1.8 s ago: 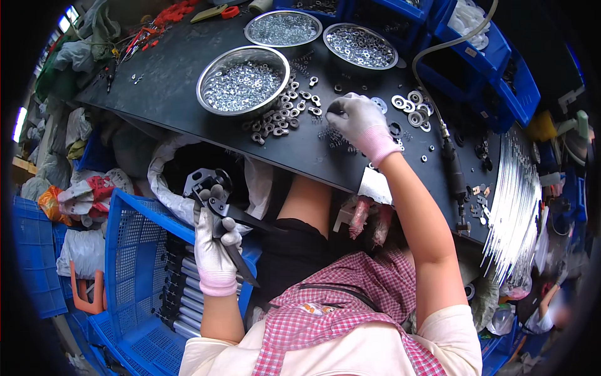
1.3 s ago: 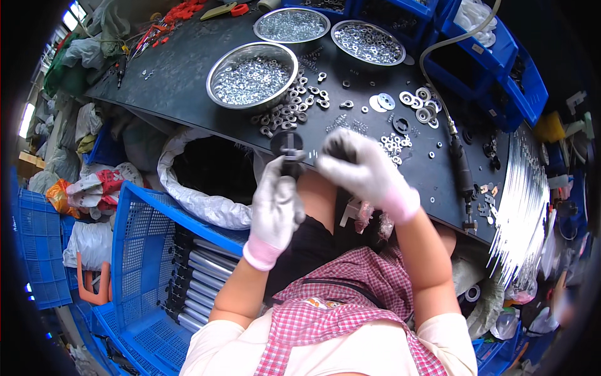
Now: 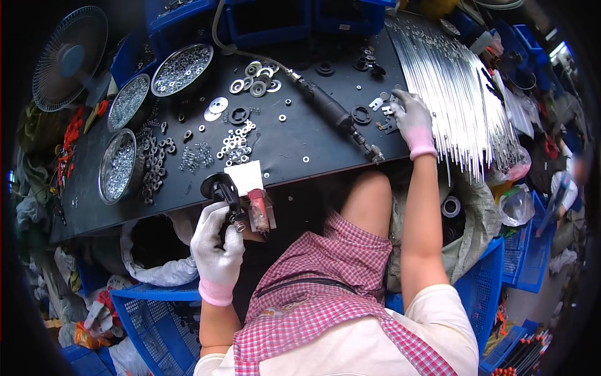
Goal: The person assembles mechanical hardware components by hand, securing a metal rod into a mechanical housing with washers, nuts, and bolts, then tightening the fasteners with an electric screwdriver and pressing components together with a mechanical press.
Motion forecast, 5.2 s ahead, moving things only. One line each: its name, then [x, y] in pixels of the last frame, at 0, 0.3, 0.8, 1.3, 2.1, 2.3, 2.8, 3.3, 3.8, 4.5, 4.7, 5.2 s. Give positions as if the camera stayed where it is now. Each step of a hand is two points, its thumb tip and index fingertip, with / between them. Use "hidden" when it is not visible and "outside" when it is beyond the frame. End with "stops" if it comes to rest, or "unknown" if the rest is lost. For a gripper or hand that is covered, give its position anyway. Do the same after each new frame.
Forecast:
black caulking gun handle assembly: [225, 197] [221, 186] [217, 165] [211, 176] [169, 212] [182, 225] [202, 215] [187, 238] [173, 243] [178, 226] [177, 226] [198, 214]
flat metal release plate: [394, 105] [385, 105] [223, 221] [206, 218] [147, 233] [151, 243] [172, 238] [187, 254] [176, 254] [178, 241] [179, 244] [201, 249]
small coil spring: [239, 227] [236, 211] [229, 185] hidden hidden hidden hidden hidden hidden hidden hidden hidden
teardrop-shaped metal drive plate: [187, 136] [187, 136] [187, 136] [187, 136] [187, 136] [187, 136] [187, 136] [187, 136] [181, 138] [172, 142] [170, 142] [183, 169]
left hand: [226, 226]/[233, 213] [221, 211]/[228, 195] [219, 198]/[226, 183] [221, 202]/[223, 187] [173, 246]/[177, 213] [168, 249]/[188, 217] [193, 248]/[207, 214] [208, 268]/[196, 242] [193, 262]/[177, 246] [203, 250]/[169, 241] [207, 246]/[168, 237] [228, 241]/[178, 221]
right hand: [393, 104]/[395, 94] [382, 104]/[379, 94] [239, 207]/[240, 216] [221, 195]/[226, 207] [192, 229]/[165, 192] [195, 235]/[161, 209] [205, 225]/[190, 201] [188, 119]/[197, 112] [174, 146]/[177, 127] [184, 137]/[183, 135] [182, 139]/[179, 138] [217, 211]/[214, 203]

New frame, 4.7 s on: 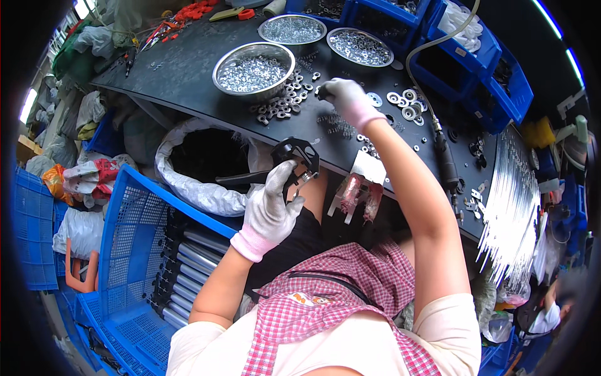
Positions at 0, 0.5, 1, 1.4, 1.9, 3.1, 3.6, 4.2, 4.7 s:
black caulking gun handle assembly: [294, 163] [333, 168] [353, 171] [374, 180] [382, 197] [409, 198] [411, 205] stops
flat metal release plate: [303, 180] [338, 198] [352, 201] [366, 213] hidden hidden hidden hidden hidden
teardrop-shaped metal drive plate: [319, 92] [334, 123] [354, 172] [376, 177] hidden hidden hidden hidden hidden
left hand: [297, 199]/[288, 165] [323, 209]/[330, 162] [336, 209]/[349, 164] [346, 210]/[376, 184] [352, 220]/[378, 191] [386, 230]/[412, 207] [389, 231]/[418, 206] [390, 235]/[415, 206] [390, 238]/[412, 206]
right hand: [328, 99]/[324, 95] [348, 179]/[352, 171] [359, 181]/[358, 172] [376, 183]/[389, 160] [395, 204]/[402, 183] [413, 208]/[410, 203] [409, 216]/[411, 213] stops

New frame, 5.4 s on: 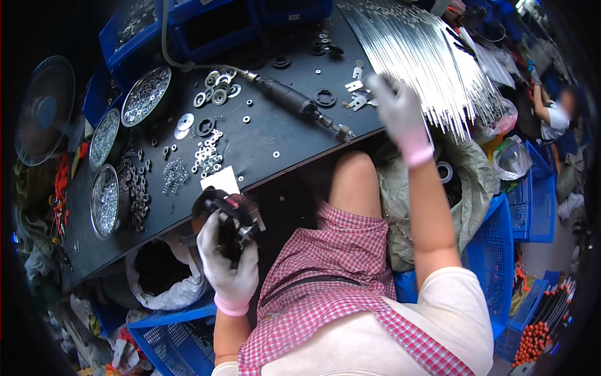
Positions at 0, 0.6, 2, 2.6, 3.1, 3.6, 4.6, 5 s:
black caulking gun handle assembly: [225, 218] [213, 226] [256, 246] [211, 250] [277, 242] [269, 260] [268, 242] [248, 269]
long steel rod: hidden hidden [386, 144] [344, 159] [344, 197] [348, 186] [341, 188] [344, 189]
flat metal release plate: [248, 233] [232, 248] hidden [190, 270] [252, 268] [245, 280] [248, 266] [225, 293]
left hand: [244, 241]/[211, 212] [236, 256]/[197, 226] [349, 198]/[361, 240] [238, 265]/[207, 266] [241, 293]/[277, 223] [207, 315]/[281, 234] [239, 282]/[276, 224] [200, 299]/[239, 235]
right hand: [366, 91]/[367, 97] [400, 61]/[402, 57] [290, 207]/[279, 209] [275, 209]/[271, 220] [325, 216]/[306, 206] [342, 198]/[313, 198] [309, 196]/[297, 196] [351, 193]/[340, 163]

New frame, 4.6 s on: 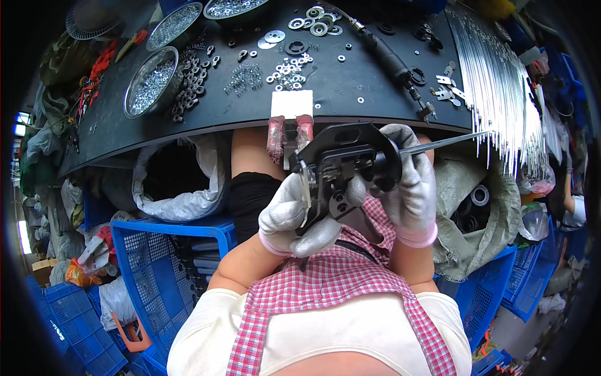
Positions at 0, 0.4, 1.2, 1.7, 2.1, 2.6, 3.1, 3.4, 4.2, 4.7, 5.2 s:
black caulking gun handle assembly: [340, 169] [310, 189] [336, 220] [331, 217] [344, 207] [336, 193] [289, 197] [299, 198] [336, 206] [424, 237] [359, 168]
long steel rod: [427, 147] [421, 153] [433, 187] [417, 188] [298, 208] [231, 204] [247, 204] [256, 207] [230, 229] [278, 232] [306, 206]
flat metal release plate: [306, 188] [269, 209] [303, 238] [300, 225] [319, 216] [311, 203] [258, 210] [268, 214] [306, 218] [372, 238] [348, 184]
teardrop-shaped metal drive plate: hidden hidden hidden hidden hidden hidden [291, 199] [301, 198] [344, 204] hidden hidden
left hand: [294, 200]/[348, 157] [238, 205]/[311, 152] [279, 254]/[346, 198] [281, 247]/[342, 199] [296, 229]/[349, 196] [294, 224]/[338, 188] [241, 225]/[289, 188] [250, 231]/[307, 189] [283, 229]/[345, 190] [291, 179]/[301, 151] [344, 261]/[365, 246]
right hand: [400, 141]/[380, 140] [427, 159]/[425, 129] [439, 196]/[433, 176] [442, 177]/[434, 162] [411, 193]/[409, 184] [369, 197]/[371, 180] [420, 186]/[406, 182] [439, 153]/[411, 150] [402, 201]/[380, 185] [484, 252]/[468, 233] [385, 115]/[384, 107]

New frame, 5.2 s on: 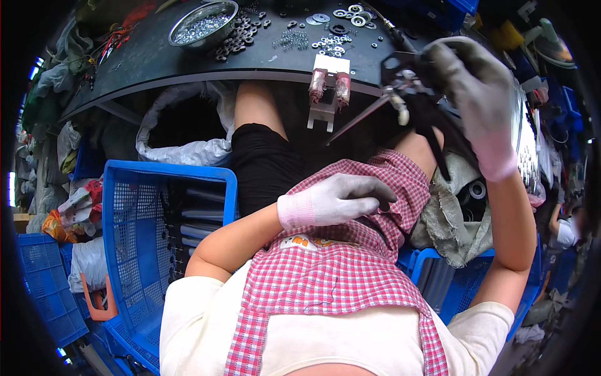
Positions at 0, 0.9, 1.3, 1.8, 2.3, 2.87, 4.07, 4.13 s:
black caulking gun handle assembly: [413, 85] [349, 90] [357, 99] [336, 86] [316, 99] [330, 102] stops
long steel rod: [362, 116] [341, 124] [334, 126] hidden hidden [330, 100] stops
flat metal release plate: [398, 105] [357, 112] [343, 115] hidden hidden hidden hidden hidden
round black ribbed cap: hidden hidden hidden hidden hidden hidden [415, 25] [386, 26]
left hand: [371, 205]/[388, 198] [270, 75]/[282, 61] [287, 78]/[298, 68] [321, 76]/[313, 60] [325, 108]/[319, 77] [299, 36]/[302, 30] [296, 35]/[293, 28] [294, 30]/[291, 23]
right hand: [434, 50]/[430, 53] [349, 62]/[368, 70] [351, 73]/[368, 77] [333, 70]/[344, 71] [442, 142]/[443, 139] [460, 212]/[468, 213] [414, 26]/[400, 16] [386, 23]/[370, 14]

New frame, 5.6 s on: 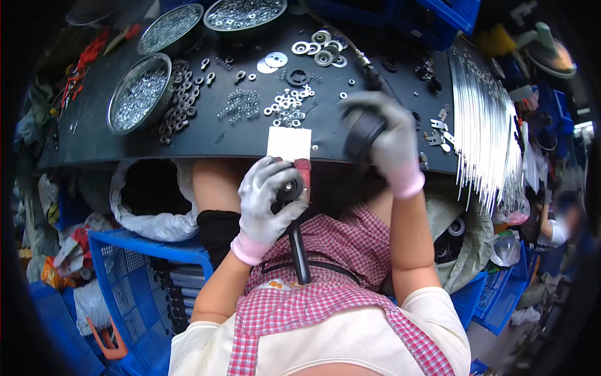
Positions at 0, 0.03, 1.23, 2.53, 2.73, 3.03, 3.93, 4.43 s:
black caulking gun handle assembly: [288, 192] [290, 193] [297, 186] [291, 204] [294, 199] [287, 218] [300, 192] [294, 199]
long steel rod: [288, 187] [289, 187] [300, 181] [289, 189] [288, 187] [272, 236] [299, 177] [298, 185]
round black ribbed cap: [363, 134] [389, 109] [354, 191] [288, 186] [292, 178] [284, 199] [297, 175] [297, 183]
left hand: [302, 202]/[283, 172] [303, 201]/[289, 178] [305, 197]/[292, 162] [304, 206]/[286, 159] [304, 203]/[287, 153] [303, 241]/[276, 175] [307, 193]/[293, 151] [311, 197]/[291, 158]
right hand: [348, 138]/[335, 124] [381, 107]/[369, 90] [345, 176]/[347, 170] [313, 229]/[314, 227] [277, 229]/[279, 228] [266, 254]/[267, 255] [305, 248]/[306, 244] [337, 69]/[334, 57]

